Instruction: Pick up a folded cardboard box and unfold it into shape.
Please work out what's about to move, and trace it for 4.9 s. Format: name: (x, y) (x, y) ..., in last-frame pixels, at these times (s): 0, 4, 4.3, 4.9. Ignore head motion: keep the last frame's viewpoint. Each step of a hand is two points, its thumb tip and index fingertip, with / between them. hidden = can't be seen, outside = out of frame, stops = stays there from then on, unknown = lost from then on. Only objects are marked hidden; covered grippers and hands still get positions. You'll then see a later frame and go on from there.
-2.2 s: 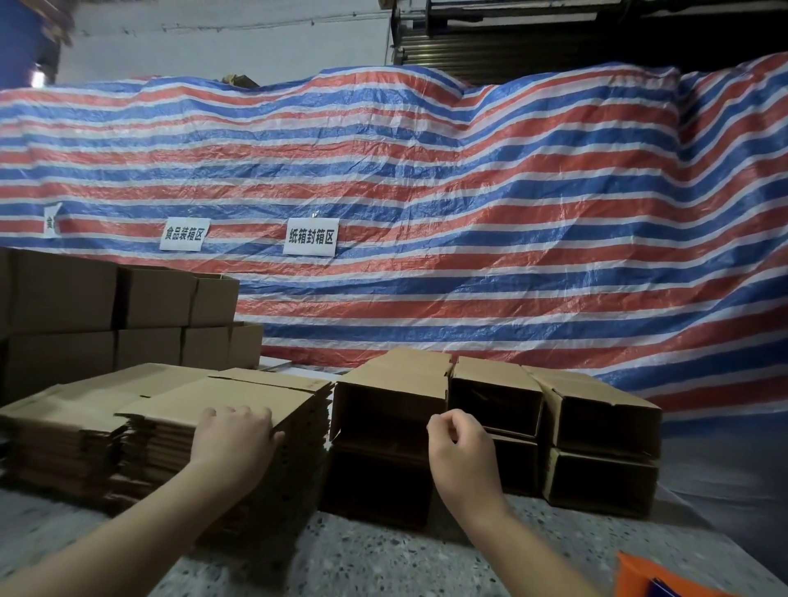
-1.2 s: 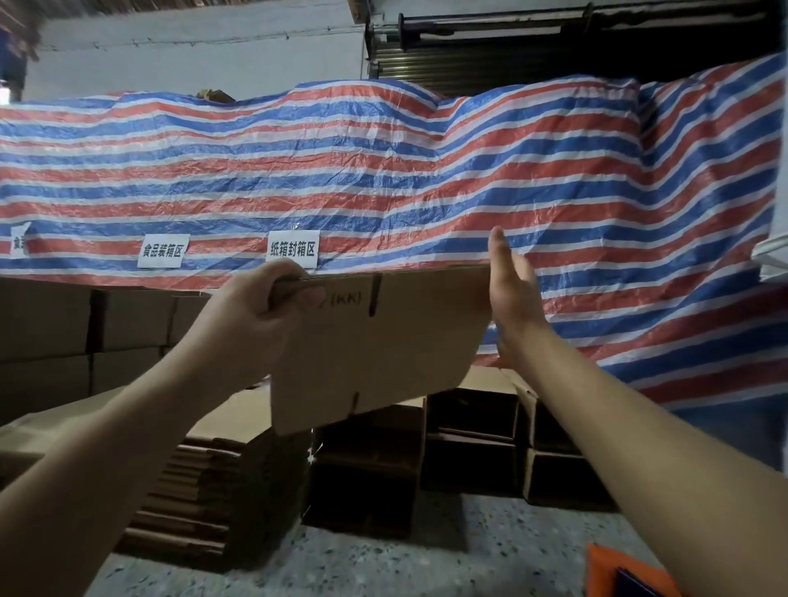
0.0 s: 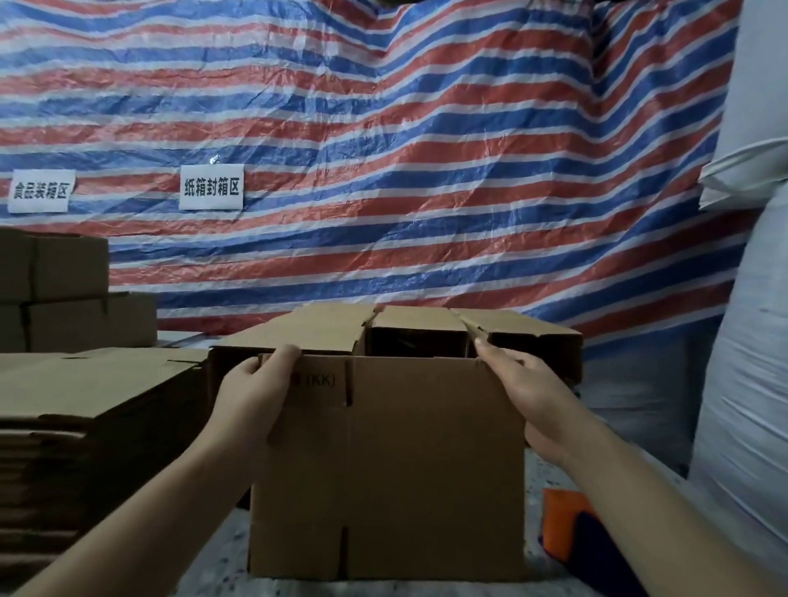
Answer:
brown cardboard box: (388, 465) (418, 523) (419, 522) (417, 528)
left hand: (300, 340)/(309, 361) (323, 439)/(335, 420) (317, 437)/(338, 431) (252, 409)/(354, 398)

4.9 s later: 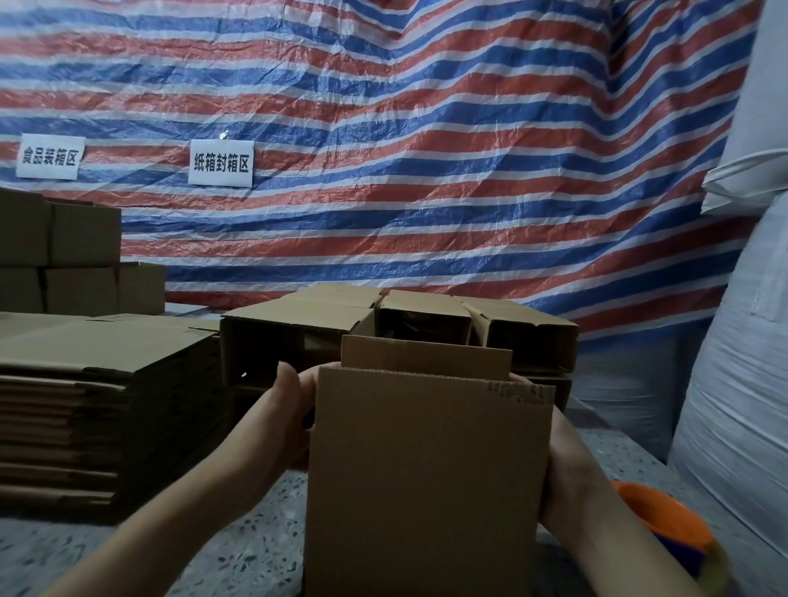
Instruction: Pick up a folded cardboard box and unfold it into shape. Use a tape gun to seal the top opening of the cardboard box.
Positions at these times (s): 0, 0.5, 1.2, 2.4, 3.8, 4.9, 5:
brown cardboard box: (426, 478) (421, 485) (422, 495) (432, 511) (428, 495) stops
orange and blue tape gun: (667, 529) (667, 529) (667, 529) (667, 529) (507, 332) (499, 335) (499, 333)
left hand: (302, 364)/(375, 366) (348, 393)/(346, 402) (347, 394)/(345, 345) (483, 443)/(472, 399) (390, 324)/(420, 352) (385, 289)/(399, 298) (383, 296)/(397, 308)
right hand: (502, 415)/(466, 385) (519, 370)/(469, 377) (502, 405)/(483, 390) (538, 393)/(564, 419) (477, 255)/(480, 310) (462, 264)/(460, 315) (457, 264)/(462, 316)

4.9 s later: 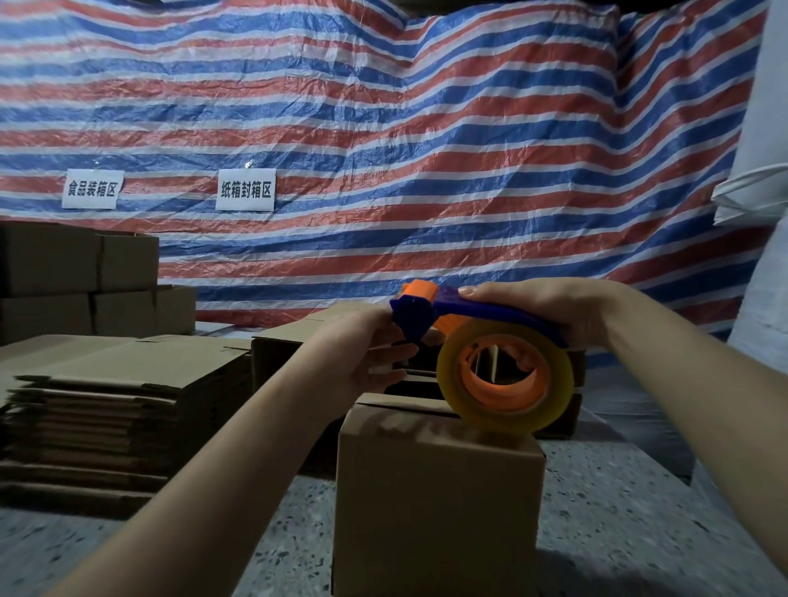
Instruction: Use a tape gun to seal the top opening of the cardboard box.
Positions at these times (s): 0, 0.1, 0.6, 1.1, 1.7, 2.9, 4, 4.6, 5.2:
orange and blue tape gun: (495, 357) (495, 355) (483, 363) (502, 365) (474, 370) (466, 373) (558, 397) (609, 401) (687, 431)
left hand: (398, 315)/(411, 322) (396, 321)/(409, 331) (368, 346)/(380, 350) (355, 338)/(360, 352) (342, 377)/(339, 404) (344, 404)/(354, 434) (375, 385)/(366, 419) (471, 458)/(450, 402) (562, 472)/(515, 380)
right hand: (463, 295)/(465, 336) (459, 295)/(467, 337) (443, 308)/(463, 341) (463, 321)/(491, 348) (425, 341)/(462, 353) (419, 346)/(444, 349) (502, 372)/(516, 373) (534, 364)/(561, 375) (584, 395)/(606, 415)

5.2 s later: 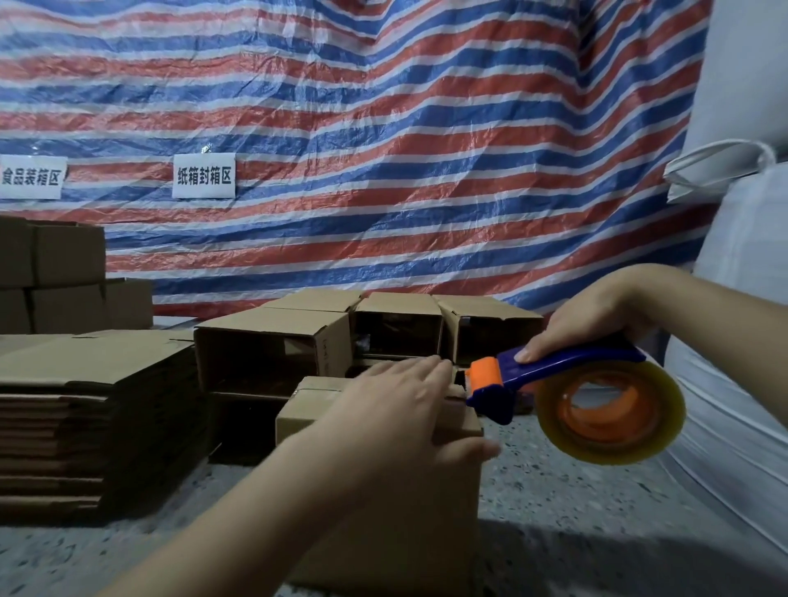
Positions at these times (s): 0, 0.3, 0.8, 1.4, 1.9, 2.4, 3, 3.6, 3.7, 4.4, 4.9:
brown cardboard box: (384, 486) (382, 488) (383, 492) (382, 492) (382, 492) (378, 490) (379, 493) (377, 502) (377, 502) (409, 400) (404, 425)
orange and blue tape gun: (589, 398) (608, 387) (615, 395) (551, 476) (587, 500) stops
left hand: (496, 446)/(459, 359) (497, 453)/(462, 383) (500, 450)/(476, 392) (503, 446)/(478, 391) (502, 445)/(482, 385) (497, 442)/(482, 384) (500, 436)/(468, 362) (324, 378)/(294, 333) (310, 412)/(291, 381) (330, 401)/(331, 390) (347, 400)/(336, 420)
right hand: (520, 370)/(549, 389) (544, 353)/(559, 368) (516, 383)/(567, 374) (516, 472)/(562, 475) (518, 367)/(522, 428) (468, 402)/(447, 425) (461, 419)/(446, 436) (484, 402)/(460, 387) (481, 418)/(458, 394) (483, 376)/(479, 397) (455, 404)/(456, 409)

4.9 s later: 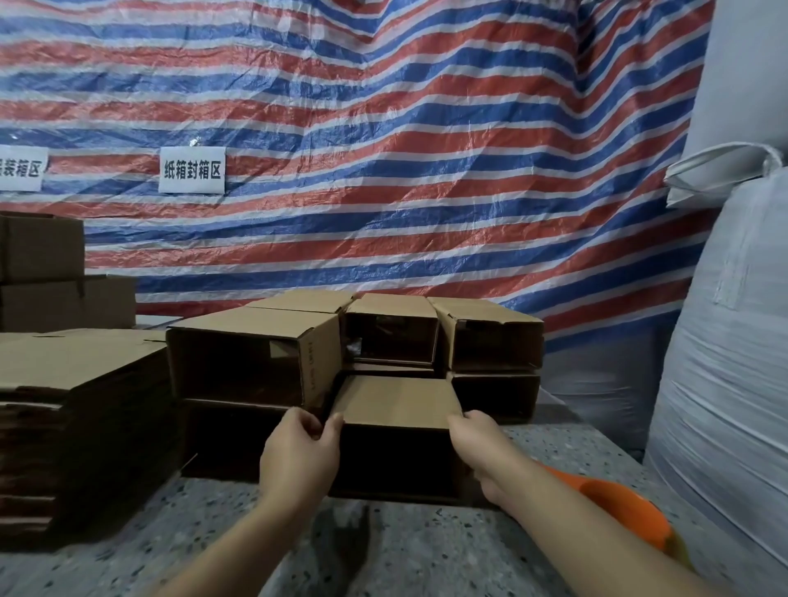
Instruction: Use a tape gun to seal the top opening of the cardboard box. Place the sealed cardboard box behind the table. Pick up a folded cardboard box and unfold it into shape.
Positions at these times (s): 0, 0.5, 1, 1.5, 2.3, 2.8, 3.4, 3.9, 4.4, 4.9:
brown cardboard box: (396, 437) (388, 427) (382, 430) (351, 443) (351, 443) (351, 443) (351, 443) (351, 443) hidden hidden
brown cardboard box: (59, 357) (59, 357) (59, 357) (59, 357) (50, 362) (29, 351) (34, 234) (302, 288) (374, 438) (387, 522)
left hand: (334, 408)/(322, 430) (328, 403)/(328, 453) (222, 328)/(237, 357) (87, 322)/(79, 353) (92, 388)/(81, 392) (62, 341)/(55, 360) outside outside/(47, 102) (157, 312)/(187, 342) (211, 378)/(242, 407)
right hand: (452, 413)/(453, 417) (445, 394)/(446, 408) (452, 364)/(447, 384) (387, 337)/(387, 358) (336, 344)/(340, 356) (325, 348)/(327, 363) (320, 288)/(318, 309) (431, 159)/(427, 216) (510, 318)/(487, 346) (539, 409)/(491, 437)

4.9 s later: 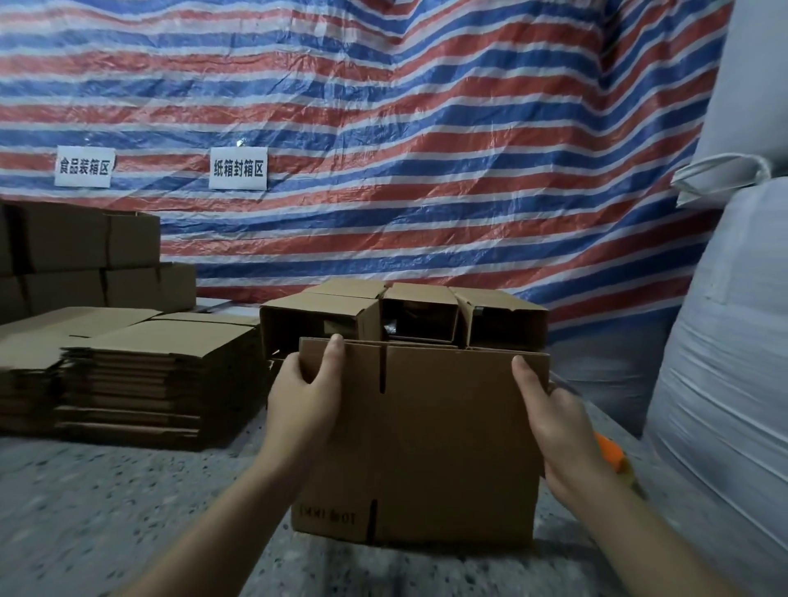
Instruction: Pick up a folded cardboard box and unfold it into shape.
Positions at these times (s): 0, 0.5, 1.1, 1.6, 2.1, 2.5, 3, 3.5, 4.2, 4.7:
brown cardboard box: (421, 443) (427, 434) (426, 439) (436, 447) (438, 452) (438, 451) (439, 453) (438, 453) (435, 454) (435, 459)
left hand: (332, 333)/(339, 355) (352, 316)/(342, 340) (363, 324)/(386, 350) (367, 332)/(395, 359) (370, 360)/(387, 379) (373, 357)/(391, 376) (377, 377)/(382, 364) (346, 345)/(401, 373) (377, 373)/(391, 381) (378, 381)/(356, 321)
right hand: (522, 359)/(494, 383) (507, 334)/(494, 364) (511, 333)/(479, 349) (534, 346)/(490, 362) (538, 363)/(487, 384) (534, 364)/(484, 378) (531, 376)/(493, 396) (495, 381)/(495, 395) (518, 363)/(494, 347) (482, 397)/(493, 334)

